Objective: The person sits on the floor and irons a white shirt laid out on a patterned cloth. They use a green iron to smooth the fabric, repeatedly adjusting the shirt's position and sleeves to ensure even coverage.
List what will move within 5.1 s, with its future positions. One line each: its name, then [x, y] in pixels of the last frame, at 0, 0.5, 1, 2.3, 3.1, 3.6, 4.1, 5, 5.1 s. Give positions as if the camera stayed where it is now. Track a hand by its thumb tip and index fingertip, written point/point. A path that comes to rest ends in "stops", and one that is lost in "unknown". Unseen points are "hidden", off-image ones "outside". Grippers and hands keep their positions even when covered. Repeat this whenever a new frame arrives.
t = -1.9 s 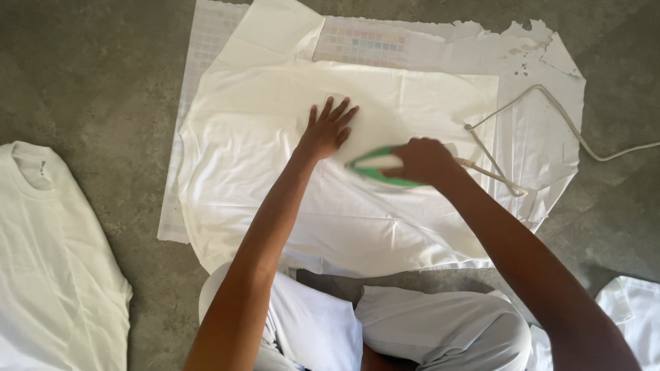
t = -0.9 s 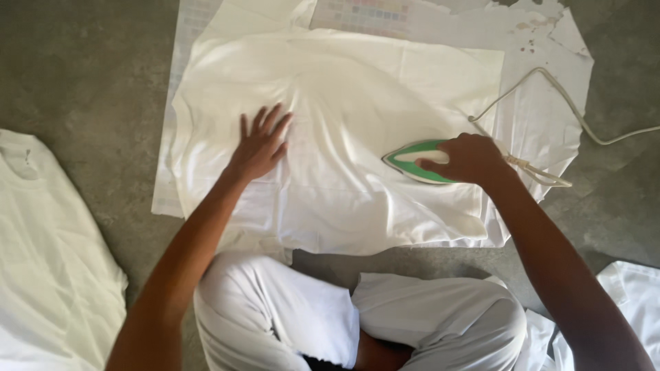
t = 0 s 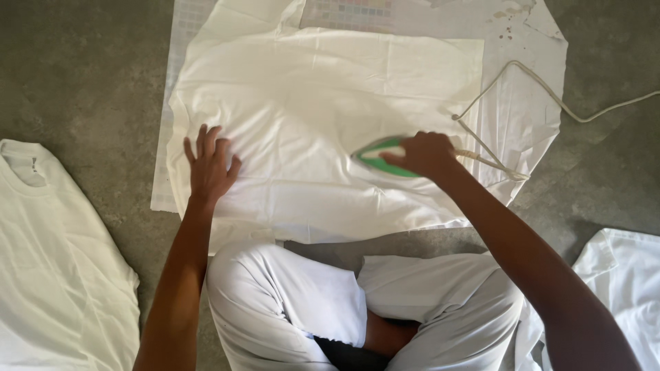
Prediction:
green and white iron: [400, 157] [370, 138] [304, 116] [333, 118] [398, 146] [411, 141] [416, 125] [442, 148] [442, 148]
white short-sleeved shirt: [324, 132] [324, 132] [324, 132] [324, 132] [324, 132] [334, 116] [330, 87] [322, 94] [326, 93]
left hand: [235, 159]/[228, 144] [244, 147]/[239, 122] [223, 165]/[204, 141] [228, 165]/[193, 142] [322, 74]/[329, 45] [313, 4]/outside [351, 18]/outside [473, 102]/[478, 102] [478, 102]/[487, 104]
right hand: [380, 158]/[404, 153] [347, 136]/[375, 130] [276, 107]/[311, 105] [305, 106]/[335, 104] [382, 151]/[411, 152] [392, 142]/[421, 147] [395, 124]/[414, 120] [411, 155]/[433, 156] [410, 154]/[431, 155]

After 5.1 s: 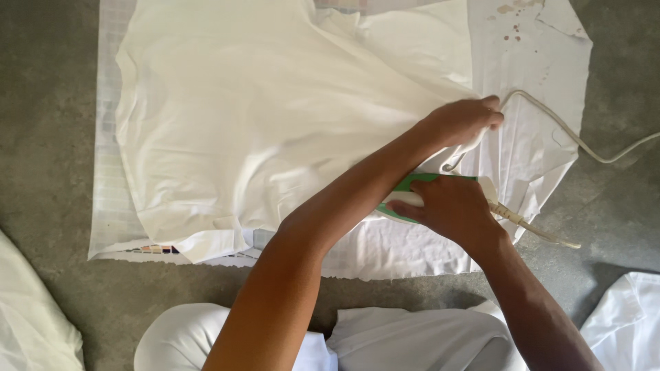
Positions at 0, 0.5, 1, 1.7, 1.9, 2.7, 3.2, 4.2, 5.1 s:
green and white iron: [428, 197] [409, 177] [420, 138] [416, 116] [410, 130] [405, 145] [390, 156] [243, 165] [159, 147]
white short-sleeved shirt: [294, 115] [283, 117] [283, 117] [284, 124] [285, 125] [282, 126] [288, 130] stops
left hand: [477, 127]/[487, 130] [234, 150]/[233, 134] [195, 185]/[192, 168] [475, 225]/[470, 223] [462, 224]/[467, 216] [494, 257]/[471, 223] [453, 282]/[478, 278] [171, 240]/[155, 213] [170, 243]/[150, 215]
right hand: [387, 206]/[416, 202] [381, 164]/[413, 164] [392, 125]/[429, 133] [387, 99]/[441, 114] [379, 117]/[426, 126] [377, 139]/[409, 130] [361, 149]/[393, 138] [213, 174]/[250, 150] [121, 148]/[165, 134]

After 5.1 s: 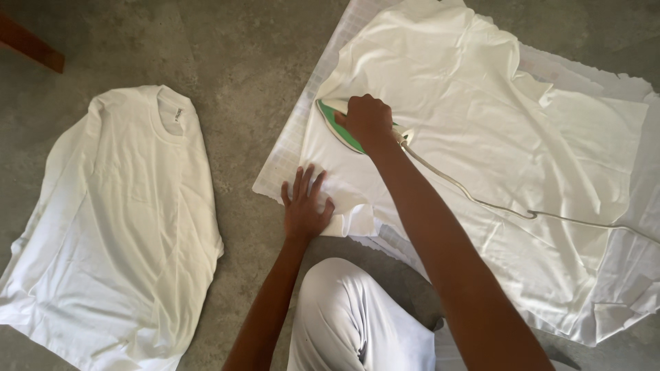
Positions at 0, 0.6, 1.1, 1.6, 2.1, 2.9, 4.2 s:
green and white iron: [353, 124] [405, 140] [482, 174] [563, 226] [591, 243] [635, 207] [565, 244]
left hand: [329, 201]/[325, 173] [331, 202]/[326, 174] [333, 202]/[331, 174] [334, 202]/[331, 174] [329, 197]/[324, 168] [566, 321]/[577, 315] [607, 168]/[625, 181]
right hand: [330, 114]/[358, 116] [383, 129]/[408, 124] [461, 162]/[484, 156] [545, 228]/[564, 219] [572, 244]/[587, 237] [608, 208]/[642, 214] [541, 259]/[572, 260]

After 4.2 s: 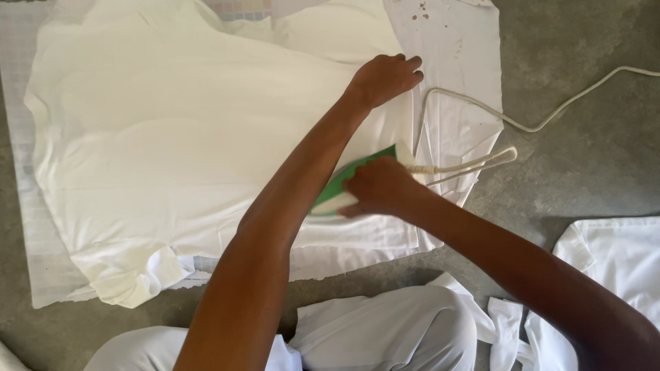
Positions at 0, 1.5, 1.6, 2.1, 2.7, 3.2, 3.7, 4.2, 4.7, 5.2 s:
green and white iron: [356, 185] [352, 242] [326, 237] [232, 222] [194, 200] [139, 212] [123, 201] [228, 215] [242, 228] [252, 219]
white short-sleeved shirt: [222, 139] [211, 160] [211, 160] [234, 148] [207, 160] [175, 161] [175, 161] [200, 155] [190, 157] [248, 129]
left hand: [381, 77]/[399, 82] [266, 160]/[282, 140] [233, 173]/[247, 150] [111, 249]/[72, 246] [82, 256]/[64, 246] [87, 272]/[66, 252] [84, 274]/[61, 252] [181, 292]/[167, 260] [130, 298]/[134, 296] [85, 164]/[65, 160]
right hand: [341, 215]/[371, 196] [331, 262]/[358, 239] [304, 255]/[331, 230] [202, 241]/[234, 208] [157, 212]/[197, 183] [102, 235]/[142, 196] [82, 214]/[124, 182] [187, 224]/[233, 196] [220, 249]/[248, 221] [233, 241]/[259, 212]

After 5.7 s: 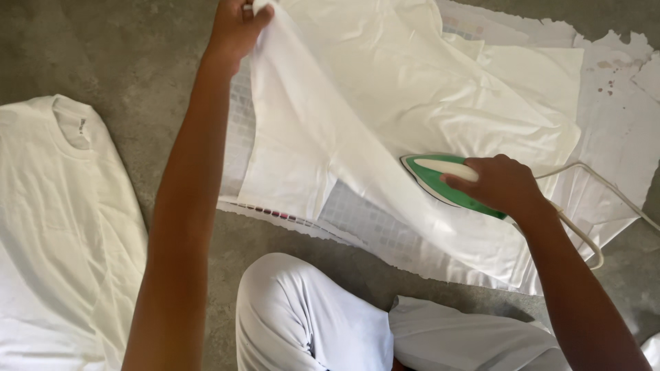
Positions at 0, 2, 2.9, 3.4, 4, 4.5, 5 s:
green and white iron: [464, 185] [581, 77] [468, 120] [371, 122] [310, 154] [285, 169] [310, 179]
left hand: [270, 8]/[261, 8] [492, 192]/[509, 190] [300, 179]/[292, 162] [278, 136]/[274, 108] [268, 211]/[258, 191] [268, 214]/[254, 198] [262, 216]/[252, 192]
right hand: [442, 178]/[470, 189] [570, 51]/[635, 37] [440, 112]/[474, 120] [341, 123]/[370, 111] [283, 149]/[322, 147] [259, 172]/[294, 160] [287, 174]/[320, 168]

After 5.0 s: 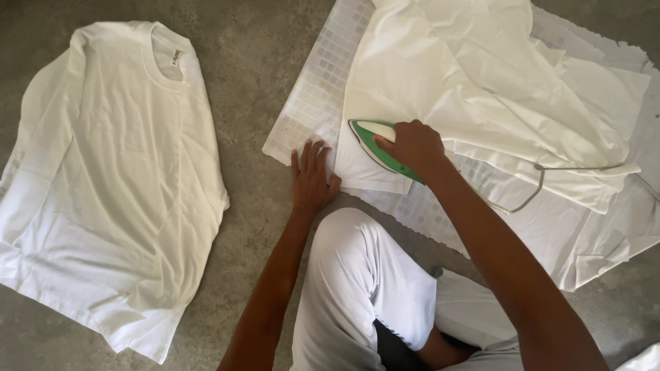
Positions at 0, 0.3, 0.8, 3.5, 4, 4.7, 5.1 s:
green and white iron: [390, 147] [405, 173] [401, 144] hidden [619, 158] [594, 153] [530, 167]
white short-sleeved shirt: [483, 95] [483, 95] [483, 95] [484, 119] [502, 121] [495, 128] [475, 124]
left hand: [333, 175]/[329, 150] [331, 175]/[329, 149] [334, 177]/[333, 151] [560, 275]/[573, 269] [372, 154]/[369, 135] [333, 169]/[326, 167] [317, 191]/[302, 187]
right hand: [373, 138]/[398, 139] [375, 174]/[404, 170] [383, 129]/[413, 136] unknown

